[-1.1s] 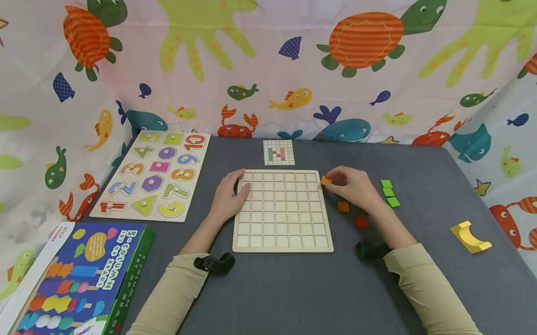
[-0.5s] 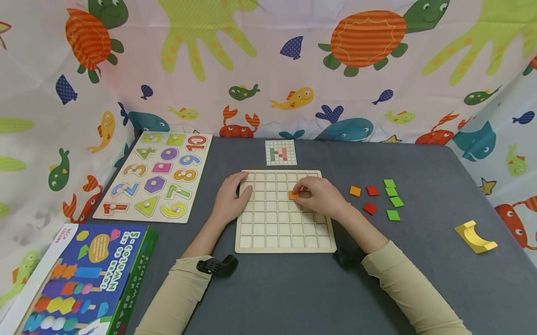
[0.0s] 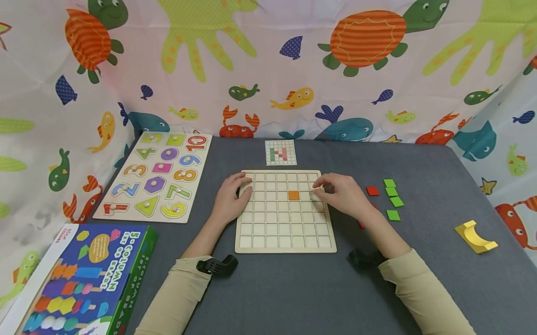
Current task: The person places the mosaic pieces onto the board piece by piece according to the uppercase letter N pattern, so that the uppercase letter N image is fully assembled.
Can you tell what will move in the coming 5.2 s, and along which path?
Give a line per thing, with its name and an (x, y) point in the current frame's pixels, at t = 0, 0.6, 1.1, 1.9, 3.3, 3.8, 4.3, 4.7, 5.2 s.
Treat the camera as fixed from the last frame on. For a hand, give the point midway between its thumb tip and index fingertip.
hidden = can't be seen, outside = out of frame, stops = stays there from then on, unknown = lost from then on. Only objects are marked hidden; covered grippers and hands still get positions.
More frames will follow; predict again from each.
orange square tile: hidden (345, 206) (310, 204) (294, 205) stops
orange square tile: (355, 190) (355, 190) (355, 190) (355, 190) (320, 199) (296, 216) stops
right hand: (315, 190) (346, 207) (313, 207) (297, 207) (321, 201) (298, 218) (300, 217) (344, 216) (361, 221)

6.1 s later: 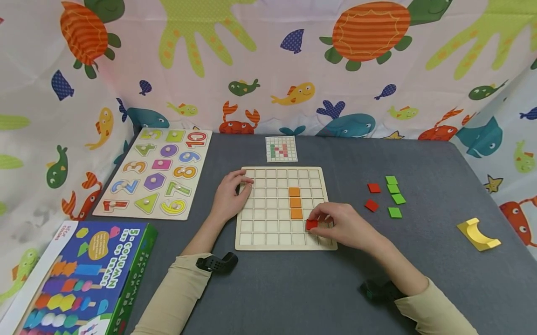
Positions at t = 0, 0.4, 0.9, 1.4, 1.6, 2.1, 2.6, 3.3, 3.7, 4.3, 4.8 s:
red square tile: (311, 224) (298, 225) stops
red square tile: (372, 206) (372, 206) (372, 206) (371, 205) (371, 205) (370, 205) (334, 203) (285, 214) stops
right hand: (312, 226) (299, 229) (300, 226) (346, 212) (365, 208) (372, 206) (336, 204) (287, 215) (289, 213) (326, 200) (361, 190)

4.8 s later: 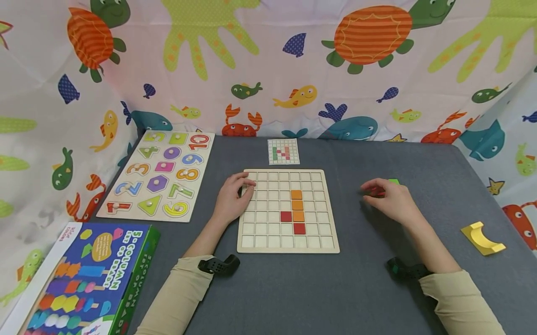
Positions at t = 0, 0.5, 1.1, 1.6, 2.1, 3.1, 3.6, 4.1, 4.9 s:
red square tile: (376, 191) (373, 192) (346, 193) (288, 201) (273, 206) stops
green square tile: (394, 181) (394, 181) (394, 181) (394, 181) (394, 181) (393, 183) (378, 184) (361, 187) (322, 188)
right hand: (363, 193) (373, 191) (348, 191) (290, 202) (276, 206) (382, 178) (376, 184) (363, 186) (324, 188)

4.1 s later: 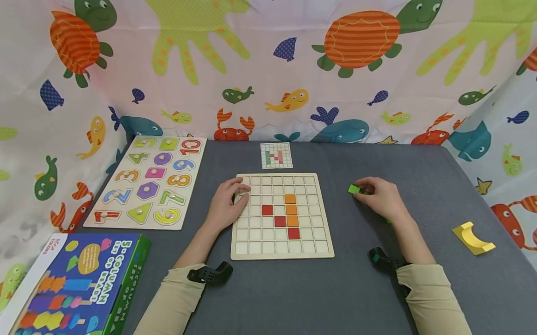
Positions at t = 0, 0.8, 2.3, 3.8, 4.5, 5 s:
green square tile: (354, 189) (315, 191) (255, 200) stops
green square tile: (373, 199) (373, 199) (373, 199) (365, 197) (311, 196) (268, 206)
right hand: (356, 188) (317, 191) (259, 199) (364, 196) (311, 194) (269, 206)

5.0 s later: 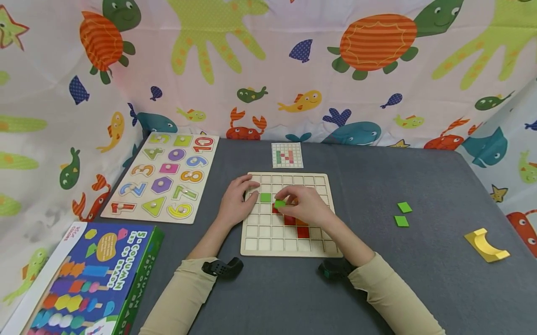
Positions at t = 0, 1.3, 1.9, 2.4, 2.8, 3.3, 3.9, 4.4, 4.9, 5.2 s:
green square tile: (280, 204) (265, 208) stops
green square tile: (402, 221) (402, 221) (402, 221) (402, 221) (392, 220) (344, 212) (287, 215) (266, 219) stops
right hand: (279, 204) (303, 207) (362, 218) (401, 222) (392, 220) (345, 211) (289, 217) (269, 220) (272, 219) (290, 215)

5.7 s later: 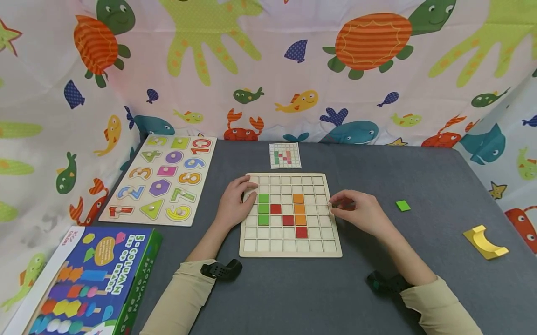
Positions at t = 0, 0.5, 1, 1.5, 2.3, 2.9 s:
green square tile: (403, 206) (403, 206) (400, 206) (389, 206) (345, 204) hidden
right hand: (332, 206) (381, 203) (396, 204) (388, 204) (345, 203) unknown

